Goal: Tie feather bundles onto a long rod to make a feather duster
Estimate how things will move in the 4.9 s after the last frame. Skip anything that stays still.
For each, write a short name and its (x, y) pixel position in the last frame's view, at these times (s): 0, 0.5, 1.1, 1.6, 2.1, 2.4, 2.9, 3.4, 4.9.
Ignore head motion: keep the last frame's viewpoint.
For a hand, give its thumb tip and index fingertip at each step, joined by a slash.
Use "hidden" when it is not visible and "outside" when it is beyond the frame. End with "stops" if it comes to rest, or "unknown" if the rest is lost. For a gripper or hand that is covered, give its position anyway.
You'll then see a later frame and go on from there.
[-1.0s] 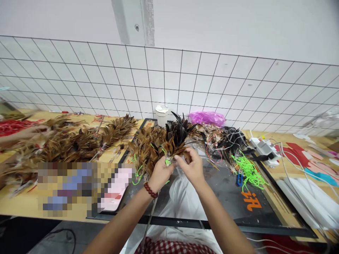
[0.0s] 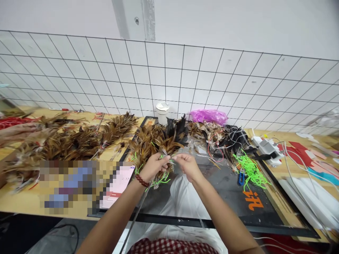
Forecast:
feather duster rod with black and brown feathers: (169, 143) (152, 143) (143, 142) (158, 136) (171, 137) (170, 136) (169, 134) (193, 159) (180, 193)
white binding string: (191, 194) (164, 161) (169, 191) (176, 188) (180, 180) (181, 186) (187, 189) (210, 194) (195, 243)
small brown feather bundle: hidden hidden (177, 155) (181, 160) (178, 147) (177, 145) hidden hidden hidden
left hand: (172, 156)/(167, 159) (149, 155)/(148, 160) (140, 156)/(141, 159) (155, 148)/(154, 154) (165, 144)/(170, 155) (175, 152)/(171, 155) (170, 150)/(165, 155) (188, 180)/(187, 178) (171, 218)/(165, 223)
right hand: (174, 156)/(174, 159) (171, 160)/(171, 163) (190, 153)/(186, 151) (183, 163)/(186, 165) (172, 150)/(176, 155) (173, 150)/(178, 154) (176, 158)/(175, 162) (186, 164)/(184, 169) (207, 234)/(194, 209)

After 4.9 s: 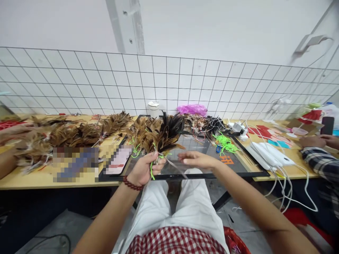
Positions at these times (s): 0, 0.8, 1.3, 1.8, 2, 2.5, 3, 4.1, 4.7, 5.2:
feather duster rod with black and brown feathers: (165, 140) (152, 135) (129, 140) (121, 127) (140, 126) (160, 128) (167, 126) (161, 127) (165, 132) (178, 155)
white binding string: (177, 168) (181, 167) (159, 166) (155, 167) (161, 160) (170, 161) (174, 161) (182, 159) (193, 164) (195, 164)
small brown feather bundle: hidden hidden hidden (159, 144) (165, 143) (166, 132) (170, 131) hidden hidden hidden
left hand: (160, 154)/(156, 160) (153, 146)/(156, 150) (131, 152)/(131, 156) (125, 141)/(131, 142) (142, 135)/(145, 138) (162, 133)/(162, 139) (169, 132)/(169, 139) (159, 134)/(155, 138) (165, 148)/(160, 144) (172, 163)/(173, 158)
right hand: (185, 164)/(178, 160) (168, 151)/(169, 156) (168, 147)/(167, 149) (160, 153)/(162, 154) (172, 150)/(169, 147) (169, 138)/(171, 138) (169, 137)/(170, 139) (167, 140)/(165, 145) (170, 142)/(169, 143) (161, 146)/(161, 148)

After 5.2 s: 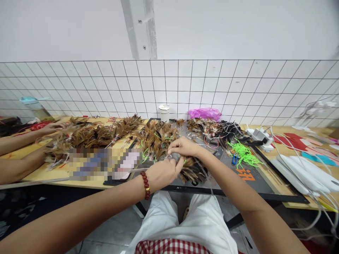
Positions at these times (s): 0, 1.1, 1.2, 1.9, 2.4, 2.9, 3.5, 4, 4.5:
feather duster rod with black and brown feathers: (186, 166) (167, 129) (166, 129) (153, 134) (146, 133) (156, 133) (158, 135) (160, 133) (168, 135)
white binding string: (207, 178) (194, 170) (192, 170) (187, 167) (172, 171) (175, 171) (177, 175) (175, 173) (198, 174)
small brown feather bundle: hidden hidden hidden hidden (170, 147) (163, 136) (165, 139) hidden hidden
left hand: (180, 174)/(181, 168) (161, 135)/(168, 146) (159, 136)/(163, 148) (152, 143)/(151, 148) (148, 142)/(148, 147) (149, 140)/(160, 142) (165, 148)/(162, 145) (163, 144)/(159, 146) (165, 147)/(163, 146)
right hand: (169, 154)/(169, 156) (178, 145)/(180, 149) (179, 143)/(180, 147) (175, 156)/(177, 159) (173, 155)/(177, 154) (158, 149)/(164, 149) (163, 153)/(164, 156) (165, 155)/(167, 152) (177, 157)/(178, 161)

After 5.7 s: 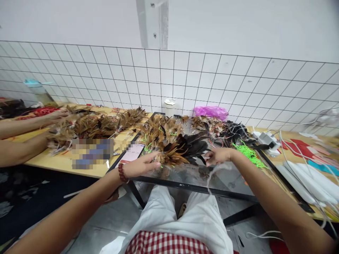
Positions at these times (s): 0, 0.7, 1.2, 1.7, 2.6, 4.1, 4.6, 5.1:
feather duster rod with black and brown feathers: (174, 154) (168, 130) (138, 131) (153, 129) (161, 131) (177, 146) (161, 132) (144, 138)
white binding string: (212, 173) (190, 169) (167, 167) (170, 168) (169, 167) (215, 168) (193, 158) (168, 172)
small brown feather bundle: hidden hidden (169, 145) (180, 136) (171, 136) hidden hidden hidden
left hand: (161, 164)/(162, 160) (164, 141)/(162, 145) (145, 139)/(144, 144) (155, 141)/(155, 144) (168, 143)/(166, 145) (167, 162)/(168, 160) (156, 143)/(155, 147) (145, 148)/(147, 151)

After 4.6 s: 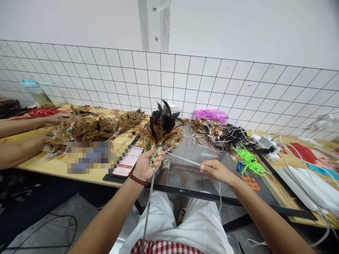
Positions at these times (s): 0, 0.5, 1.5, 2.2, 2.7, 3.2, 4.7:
feather duster rod with black and brown feathers: (162, 135) (143, 141) (169, 132) (179, 153) (187, 168) (182, 163) (157, 135)
white binding string: (193, 162) (168, 177) (170, 167) (200, 177) (205, 182) (223, 184) (174, 173)
small brown feather bundle: hidden (168, 144) (174, 136) hidden hidden hidden hidden
left hand: (156, 147)/(155, 151) (145, 152)/(146, 155) (168, 140)/(169, 146) unknown
right hand: (199, 167)/(201, 174) (167, 149)/(172, 153) (170, 143)/(173, 146) (179, 152)/(178, 156) (179, 154)/(177, 157) (201, 160)/(201, 164) (165, 150)/(164, 151)

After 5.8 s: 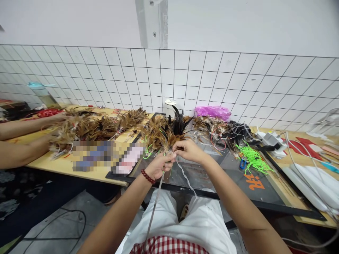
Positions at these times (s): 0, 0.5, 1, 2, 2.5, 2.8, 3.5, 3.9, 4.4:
feather duster rod with black and brown feathers: (173, 140) (166, 134) (193, 164) (180, 139) (172, 124) (179, 131) (165, 122) (179, 123) (192, 107)
white binding string: (184, 174) (194, 178) (208, 181) (222, 182) (219, 166) (205, 172) (188, 165) (196, 167) (207, 151)
small brown feather bundle: hidden hidden hidden hidden hidden hidden (179, 133) (196, 128) (207, 109)
left hand: (177, 155)/(173, 156) (172, 149)/(166, 151) (182, 174)/(183, 170) (178, 155)/(174, 155) (174, 131)/(177, 134) (181, 138)/(184, 140) (164, 131)/(169, 131) (179, 130)/(183, 131) (192, 115)/(195, 117)
right hand: (176, 152)/(174, 153) (178, 157)/(176, 161) (180, 155)/(179, 157) unknown

